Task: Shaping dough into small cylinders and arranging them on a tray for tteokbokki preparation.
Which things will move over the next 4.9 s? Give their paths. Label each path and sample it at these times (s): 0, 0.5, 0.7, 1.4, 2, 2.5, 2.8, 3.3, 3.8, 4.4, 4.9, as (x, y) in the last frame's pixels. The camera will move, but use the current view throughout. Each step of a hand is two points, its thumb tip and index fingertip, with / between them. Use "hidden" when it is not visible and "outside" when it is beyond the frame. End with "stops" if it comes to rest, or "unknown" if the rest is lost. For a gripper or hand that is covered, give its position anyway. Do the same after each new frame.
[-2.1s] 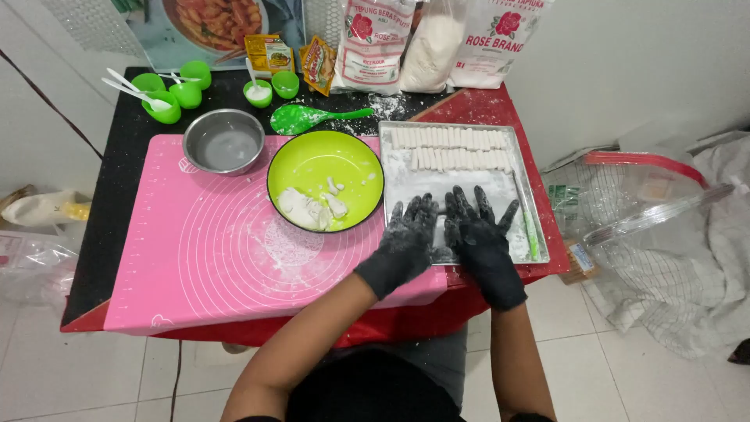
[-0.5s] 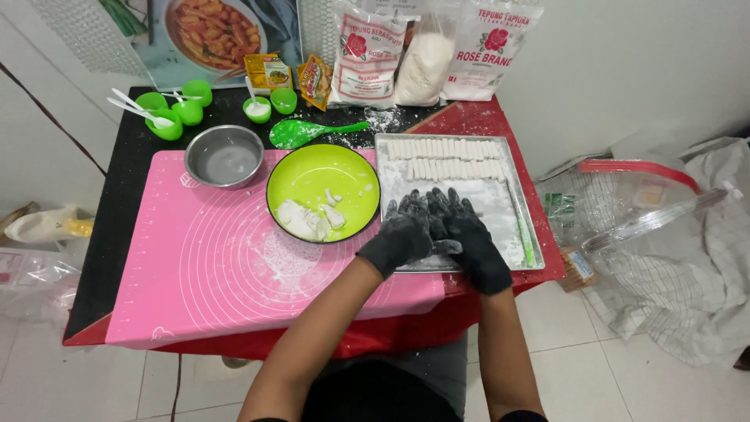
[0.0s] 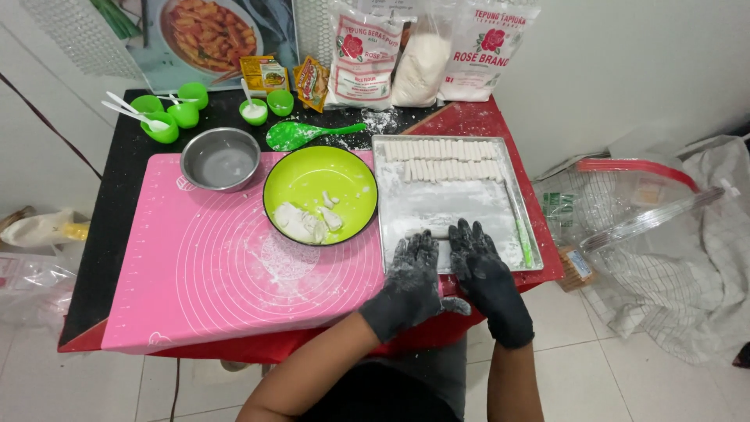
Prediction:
long white dough rope: (439, 233) (443, 230) (436, 241) hidden hidden hidden hidden hidden (455, 233) stops
left hand: (460, 284)/(444, 233) (439, 255)/(436, 227) (459, 311)/(441, 251) (462, 234)/(452, 210) (445, 237)/(441, 206) (479, 319)/(460, 250) (475, 249)/(462, 205) (487, 312)/(459, 241) (459, 249)/(440, 198) (454, 267)/(435, 218) (449, 270)/(445, 228)
right hand: (455, 283)/(458, 251) (460, 265)/(458, 237) (455, 274)/(452, 242) (444, 267)/(452, 241) (450, 269)/(457, 238) (452, 289)/(451, 253) (457, 255)/(449, 231) (459, 294)/(465, 264) (480, 251)/(472, 231) (475, 241)/(476, 217) (463, 276)/(463, 232)

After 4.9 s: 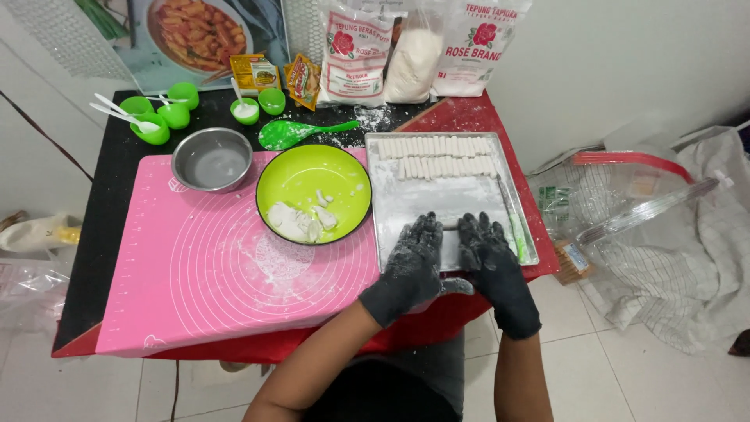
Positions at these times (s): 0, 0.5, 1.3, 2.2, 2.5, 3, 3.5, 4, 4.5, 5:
long white dough rope: (450, 227) (436, 228) (415, 229) hidden hidden (449, 245) (446, 226) (431, 229) (413, 231) hidden
left hand: (445, 264)/(441, 223) (450, 253)/(445, 219) (472, 276)/(450, 230) (479, 320)/(446, 239) (440, 217)/(444, 191) (468, 336)/(444, 259) (442, 240)/(435, 196) (442, 236)/(437, 202) (463, 273)/(451, 225) (448, 243)/(446, 202)
right hand: (460, 270)/(458, 226) (450, 262)/(456, 229) (449, 286)/(454, 257) (448, 292)/(449, 258) (449, 240)/(451, 212) (470, 280)/(464, 251) (460, 224)/(459, 194) (439, 239)/(442, 213) (434, 288)/(446, 257) (438, 264)/(442, 237)

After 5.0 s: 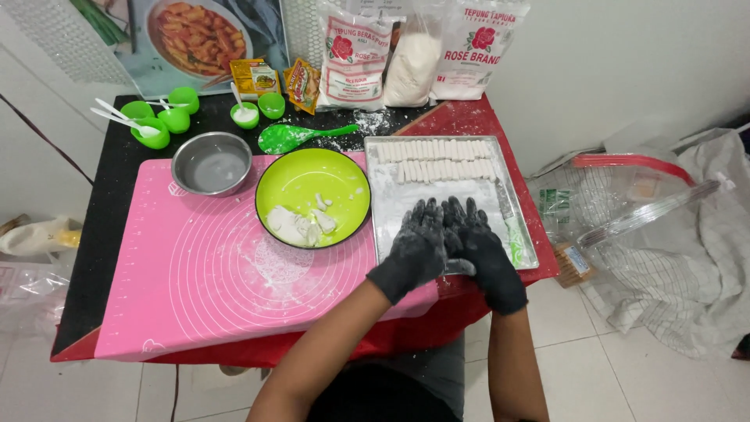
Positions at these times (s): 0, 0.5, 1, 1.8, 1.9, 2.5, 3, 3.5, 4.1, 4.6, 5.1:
green-handled knife: (512, 231) (512, 231) (512, 231) (512, 231) (512, 231) (512, 231) (508, 214) (505, 204) (501, 227) (457, 234) (460, 229)
left hand: (446, 245)/(444, 204) (441, 237)/(434, 218) (457, 269)/(450, 238) (451, 229)/(440, 197) (452, 236)/(445, 201) (457, 226)/(452, 184) (452, 249)/(425, 192) (317, 135)/(316, 130) (314, 141)/(307, 148) (314, 146)/(308, 151) (313, 146)/(309, 155)
right hand: (435, 266)/(440, 239) (434, 261)/(440, 235) (438, 270)/(446, 247) (441, 240)/(445, 212) (437, 243)/(441, 211) (443, 231)/(446, 207) (464, 226)/(466, 200) (518, 202)/(519, 214) (519, 203)/(523, 203) (487, 242)/(489, 227) (479, 241)/(482, 223)

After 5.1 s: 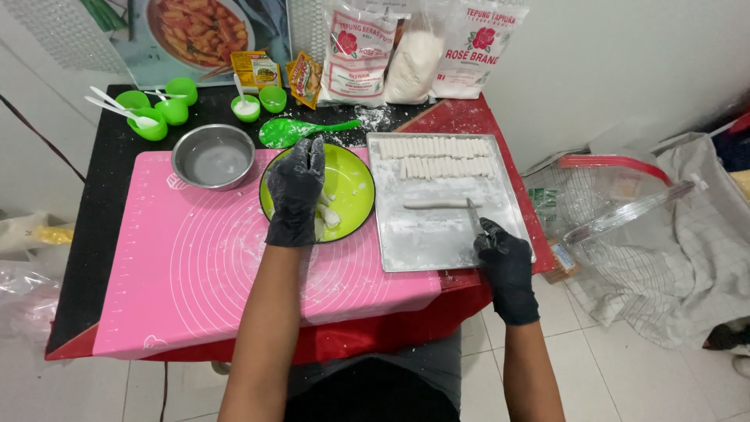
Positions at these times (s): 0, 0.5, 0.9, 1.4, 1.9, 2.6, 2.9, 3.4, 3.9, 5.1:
green-handled knife: (477, 226) (473, 226) (477, 225) (450, 225) (449, 225) (433, 227) (429, 227) (428, 226) (508, 225) (483, 206)
right hand: (479, 239)/(481, 222) (478, 239)/(478, 224) (480, 237)/(482, 224) (456, 237)/(457, 225) (455, 234)/(455, 224) (439, 238)/(440, 225) (437, 236)/(438, 225) (436, 234)/(436, 224) (513, 204)/(520, 200) (462, 234)/(468, 199)

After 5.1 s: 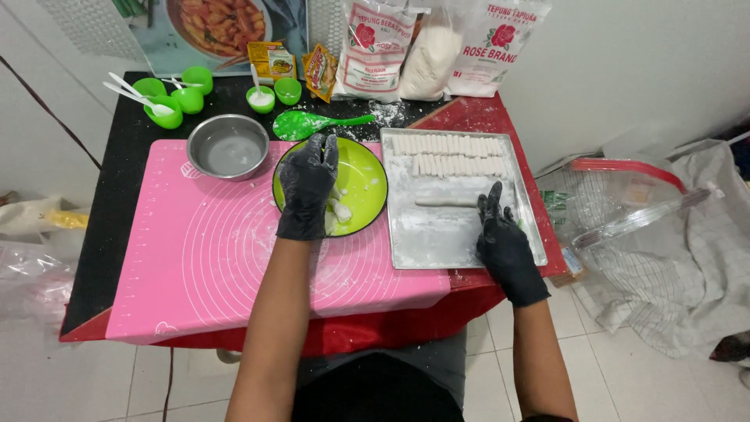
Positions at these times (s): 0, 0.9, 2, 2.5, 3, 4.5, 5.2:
right hand: (476, 232)/(483, 197) (485, 253)/(485, 218) (486, 227)/(481, 219) (485, 225)/(484, 217) (482, 227)/(485, 220) (493, 210)/(496, 198) (476, 215)/(491, 210)

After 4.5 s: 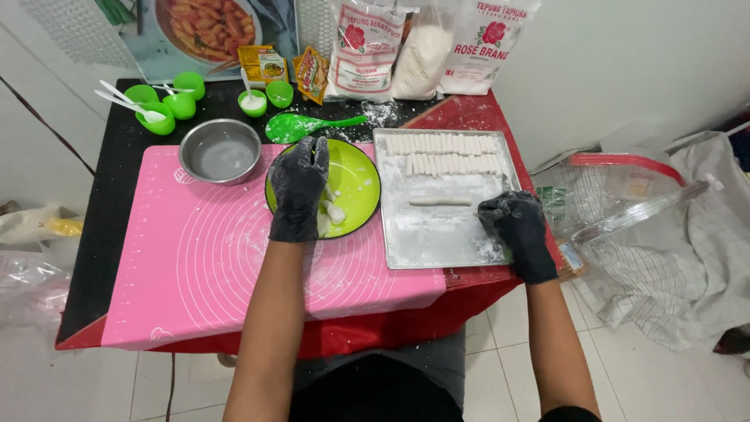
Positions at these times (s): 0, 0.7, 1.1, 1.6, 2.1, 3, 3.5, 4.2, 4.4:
small white dough piece: hidden hidden (482, 216) hidden hidden (470, 225) (466, 237) (462, 232) (468, 226)
right hand: (487, 210)/(490, 198) (470, 215)/(485, 210) (493, 205)/(502, 200) (474, 216)/(482, 210) (478, 210)/(483, 199) (485, 229)/(478, 208) (462, 259)/(469, 229) (456, 251)/(464, 224) (479, 230)/(478, 200)

